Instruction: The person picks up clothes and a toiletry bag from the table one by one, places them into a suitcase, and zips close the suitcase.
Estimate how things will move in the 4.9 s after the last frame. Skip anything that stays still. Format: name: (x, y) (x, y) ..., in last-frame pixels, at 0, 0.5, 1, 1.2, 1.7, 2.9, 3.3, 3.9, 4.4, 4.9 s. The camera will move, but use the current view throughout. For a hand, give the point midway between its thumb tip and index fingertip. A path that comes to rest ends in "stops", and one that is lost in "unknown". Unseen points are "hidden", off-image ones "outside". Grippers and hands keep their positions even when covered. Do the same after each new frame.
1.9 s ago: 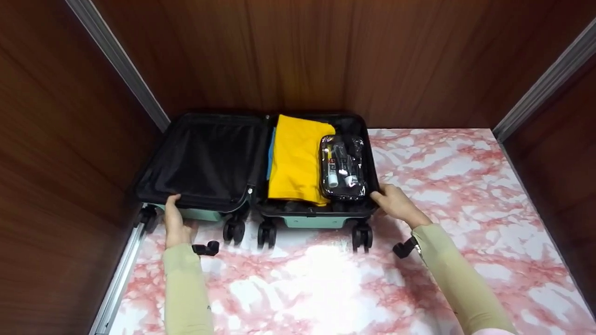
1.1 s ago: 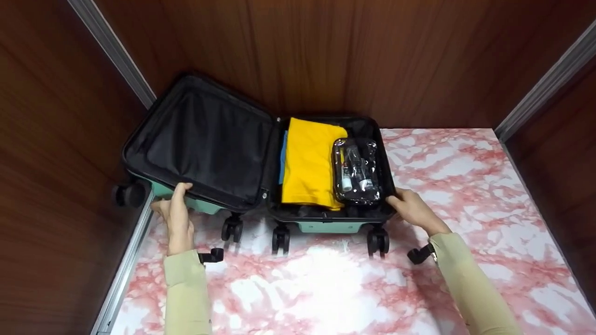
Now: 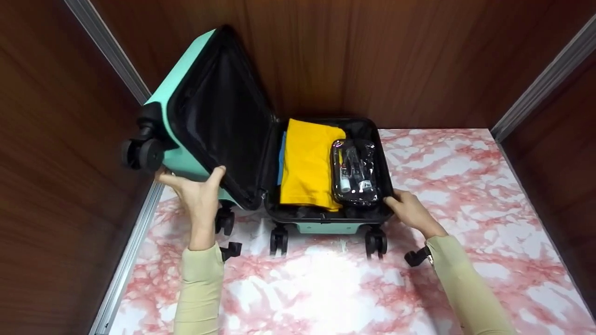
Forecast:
mint green wheeled suitcase: (277, 153) (286, 150) (294, 148) (298, 147) (304, 146) (313, 146) (318, 147) (322, 149) (328, 153) (331, 159)
left hand: (197, 160) (215, 156) (232, 152) (240, 150) (259, 142) (306, 148) (322, 152) (339, 157) (347, 169) (356, 179)

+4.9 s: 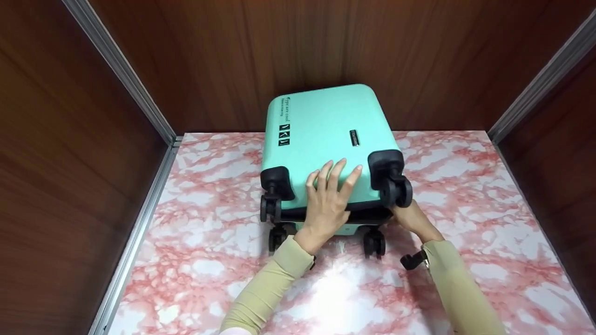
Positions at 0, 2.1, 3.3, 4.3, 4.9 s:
left hand: (354, 180) (367, 202) (301, 145) (246, 148) (271, 173)

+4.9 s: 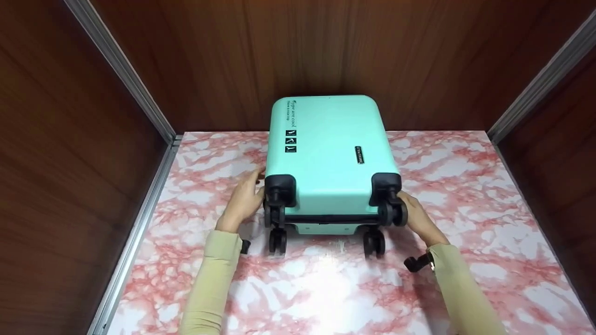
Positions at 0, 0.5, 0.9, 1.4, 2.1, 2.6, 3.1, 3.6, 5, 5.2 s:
left hand: (271, 172) (270, 179) (268, 190) (267, 196) (266, 199) (268, 203) (273, 212) (267, 214) (266, 206) (269, 207)
right hand: (396, 188) (396, 190) (397, 185) (401, 175) (388, 174) (389, 176) (389, 176) (388, 179) (392, 177) (392, 175)

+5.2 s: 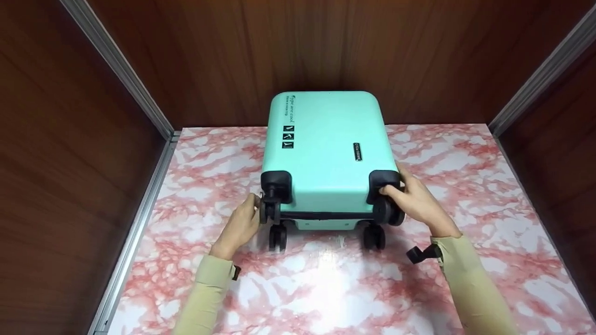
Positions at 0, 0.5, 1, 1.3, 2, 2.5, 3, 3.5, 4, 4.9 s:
left hand: (268, 203) (264, 205) (275, 214) (274, 216) (270, 199) (275, 196) (274, 199) (275, 204) (278, 207) (332, 210)
right hand: (392, 170) (396, 168) (399, 169) (397, 166) (392, 164) (387, 162) stops

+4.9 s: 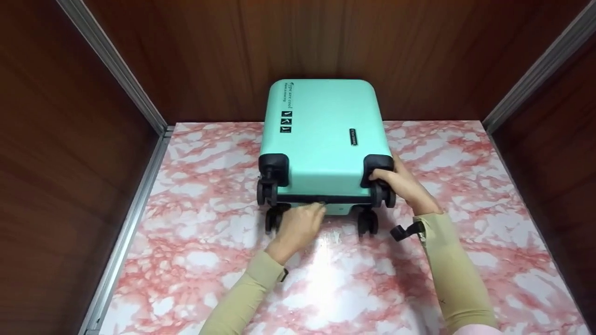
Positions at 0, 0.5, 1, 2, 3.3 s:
left hand: (329, 207) (351, 213) (346, 216) (273, 173) (274, 174)
right hand: (381, 156) (388, 158) (377, 201) (351, 209) (393, 200)

